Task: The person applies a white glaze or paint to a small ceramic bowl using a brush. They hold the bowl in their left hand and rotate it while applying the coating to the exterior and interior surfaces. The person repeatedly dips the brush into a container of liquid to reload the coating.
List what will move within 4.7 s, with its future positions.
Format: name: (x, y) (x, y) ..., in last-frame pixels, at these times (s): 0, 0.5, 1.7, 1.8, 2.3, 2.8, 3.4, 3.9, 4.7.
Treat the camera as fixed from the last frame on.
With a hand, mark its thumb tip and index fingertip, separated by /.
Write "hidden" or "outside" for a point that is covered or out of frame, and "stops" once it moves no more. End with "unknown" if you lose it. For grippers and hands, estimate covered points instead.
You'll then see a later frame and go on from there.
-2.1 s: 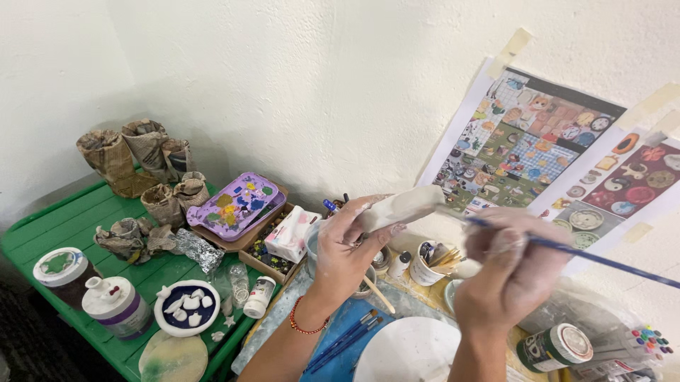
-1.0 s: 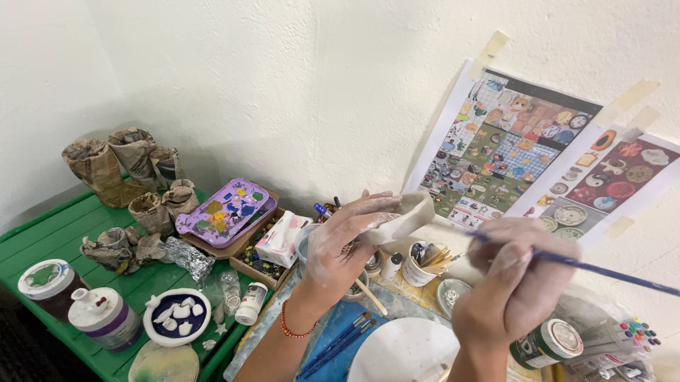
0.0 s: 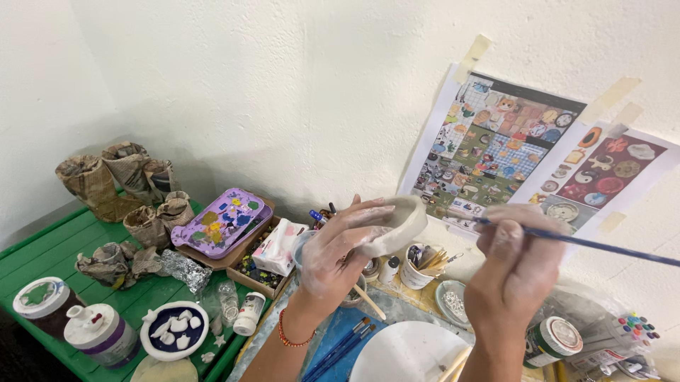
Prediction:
small gray clay bowl: (392, 225) (388, 224) (387, 230) (384, 231) (380, 243) (360, 236) (379, 239) (385, 247) (397, 244)
long blue-handled paintbrush: (547, 235) (548, 231) (482, 255) (540, 259) (648, 338) (569, 350) (493, 362) (525, 327) (528, 335)
left hand: (377, 245)/(379, 229) (374, 243)/(376, 223) (383, 248)/(375, 216) (379, 249)/(371, 219) (372, 262)/(364, 235) (355, 254)/(341, 224) (376, 256)/(362, 230) (381, 261)/(370, 229) (392, 258)/(380, 236)
right hand: (514, 221)/(510, 221) (519, 217)/(511, 219) (448, 249)/(461, 235) (540, 263)/(504, 236) outside/(643, 298) (603, 370)/(565, 345) (507, 362)/(496, 353) (534, 322)/(513, 311) (517, 312)/(540, 314)

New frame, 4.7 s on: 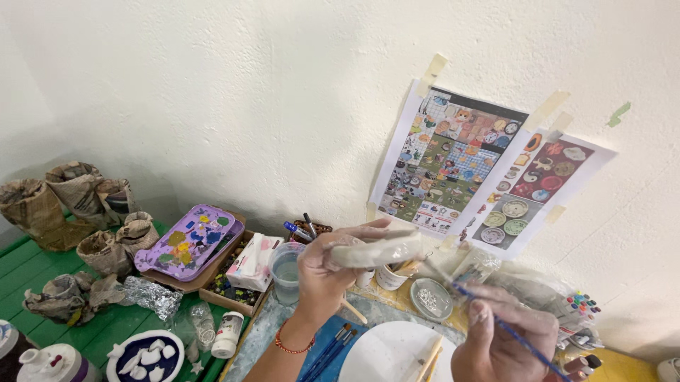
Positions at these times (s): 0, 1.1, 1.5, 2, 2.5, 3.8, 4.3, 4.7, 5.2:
small gray clay bowl: (376, 250) (365, 255) (365, 252) (357, 240) (359, 241) (384, 256) (410, 314) outside outside
long blue-handled paintbrush: (497, 322) (510, 310) (508, 314) (428, 343) (429, 344) (435, 363) outside outside outside
left hand: (372, 264)/(360, 244) (359, 270)/(349, 252) (360, 271)/(352, 252) (354, 257)/(351, 243) (349, 253)/(356, 243) (369, 271)/(381, 258) (414, 346)/(426, 365) (408, 377)/outside outside/(414, 315)
right hand: (486, 303)/(505, 302) (501, 293)/(515, 296) (487, 293)/(503, 294) (421, 336)/(423, 334) (423, 336)/(421, 328) (430, 358)/(426, 338) outside outside outside

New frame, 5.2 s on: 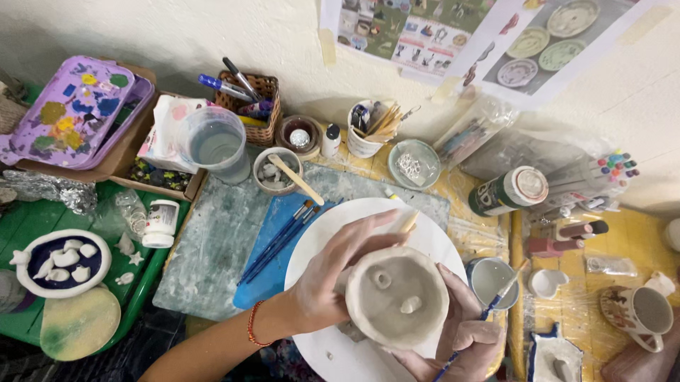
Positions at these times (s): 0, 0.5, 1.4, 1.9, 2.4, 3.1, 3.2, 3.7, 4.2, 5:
small gray clay bowl: (397, 298) (406, 311) (388, 317) (407, 333) (409, 331) (408, 330) (409, 328) (407, 329) (403, 328) (398, 326)
long blue-handled paintbrush: (478, 322) (472, 325) (525, 335) (496, 381) (486, 362) (439, 377) (451, 377) (440, 374) outside outside
left hand: (392, 303)/(373, 223) (383, 354)/(413, 258) (353, 285)/(407, 281) (381, 302)/(421, 310) (383, 301)/(428, 299) (382, 303)/(427, 297) (382, 301)/(428, 295) (378, 297)/(428, 298) (373, 293)/(423, 314) (357, 283)/(425, 293)
right hand: (385, 339)/(455, 317) (396, 347)/(452, 320) (512, 320)/(514, 325) outside/(530, 381) (521, 373)/(507, 370) (465, 376)/(448, 365) outside/(468, 377) outside/(436, 376) outside (548, 373)/(548, 374)

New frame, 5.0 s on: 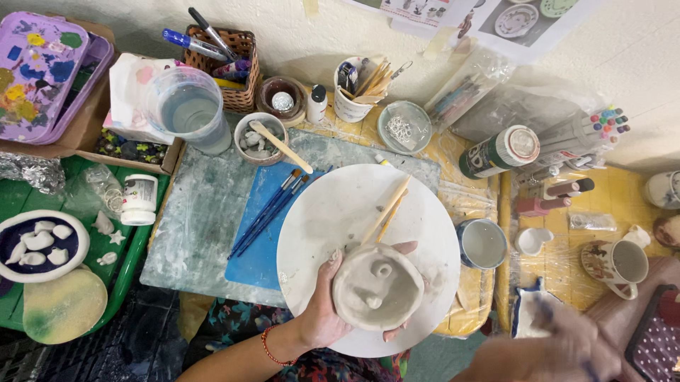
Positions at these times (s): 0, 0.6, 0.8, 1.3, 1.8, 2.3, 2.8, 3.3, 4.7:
long blue-handled paintbrush: (563, 337) (517, 270) (533, 281) (401, 328) (413, 335) (395, 342) (403, 331) (524, 261) (419, 325)
left hand: (331, 244)/(409, 248) (340, 250)/(411, 248) (339, 249)/(414, 245) (349, 255)/(399, 248) (340, 252)/(403, 240) (342, 256)/(399, 244) (339, 259)/(385, 253) (336, 244)/(406, 239) (338, 250)/(408, 241)
right hand: (532, 317)/(531, 317) (498, 257)/(501, 262) (528, 276)/(522, 273) (418, 348)/(412, 336) (435, 354)/(420, 337) (410, 351)/(410, 341) (414, 348)/(411, 340) (510, 257)/(511, 255) (416, 339)/(420, 331)

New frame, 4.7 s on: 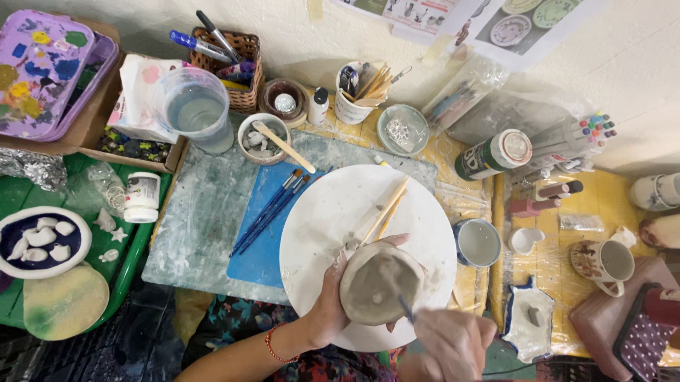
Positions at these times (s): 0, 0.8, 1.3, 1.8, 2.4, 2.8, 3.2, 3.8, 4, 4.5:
small gray clay bowl: (380, 283) (378, 279) (375, 277) (376, 280) (372, 277) (364, 275) (362, 277) (360, 277) (364, 275) (369, 280)
long blue-handled paintbrush: (414, 320) (403, 338) (387, 340) (407, 326) (380, 345) (391, 357) (382, 340) (449, 332) (558, 311) (560, 338)
left hand: (336, 249)/(403, 241) (338, 258)/(389, 236) (338, 260)/(382, 232) (335, 267)/(383, 234) (332, 266)/(382, 233) (319, 269)/(370, 225) (309, 285)/(359, 222) (307, 271)/(368, 221) (312, 254)/(378, 233) (319, 263)/(360, 257)
right hand: (411, 335)/(416, 327) (402, 352)/(407, 340) (385, 346)/(394, 340) (409, 337)/(411, 335) (378, 350)/(385, 354) (390, 353)/(399, 353) (381, 342)/(393, 343) (455, 333)/(455, 351) (558, 313)/(536, 304) (567, 337)/(543, 316)

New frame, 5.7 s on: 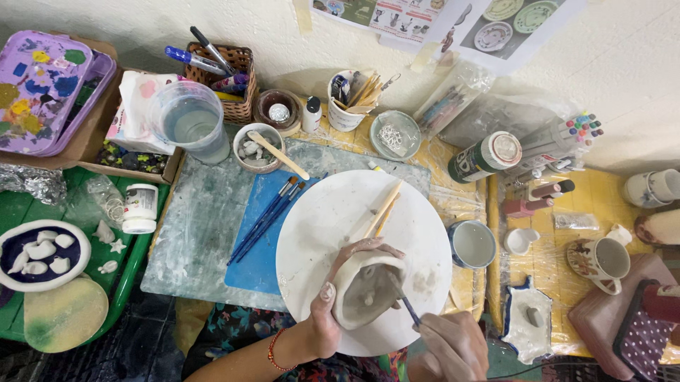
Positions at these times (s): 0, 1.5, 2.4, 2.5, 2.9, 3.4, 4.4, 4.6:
long blue-handled paintbrush: (419, 325) (513, 267) (481, 327) (479, 327) (461, 328) (465, 332) (433, 329) (425, 324)
left hand: (328, 278)/(380, 243) (317, 261)/(375, 230) (325, 255)/(381, 232) (325, 254)/(382, 233) (325, 250)/(382, 229) (328, 252)/(385, 236) stops
right hand: (424, 344)/(432, 328) (499, 262)/(494, 265) (494, 337)/(479, 320) (497, 329)/(467, 313) (451, 329)/(446, 314) (473, 340)/(450, 317) (438, 328)/(432, 323) (432, 331)/(429, 318)

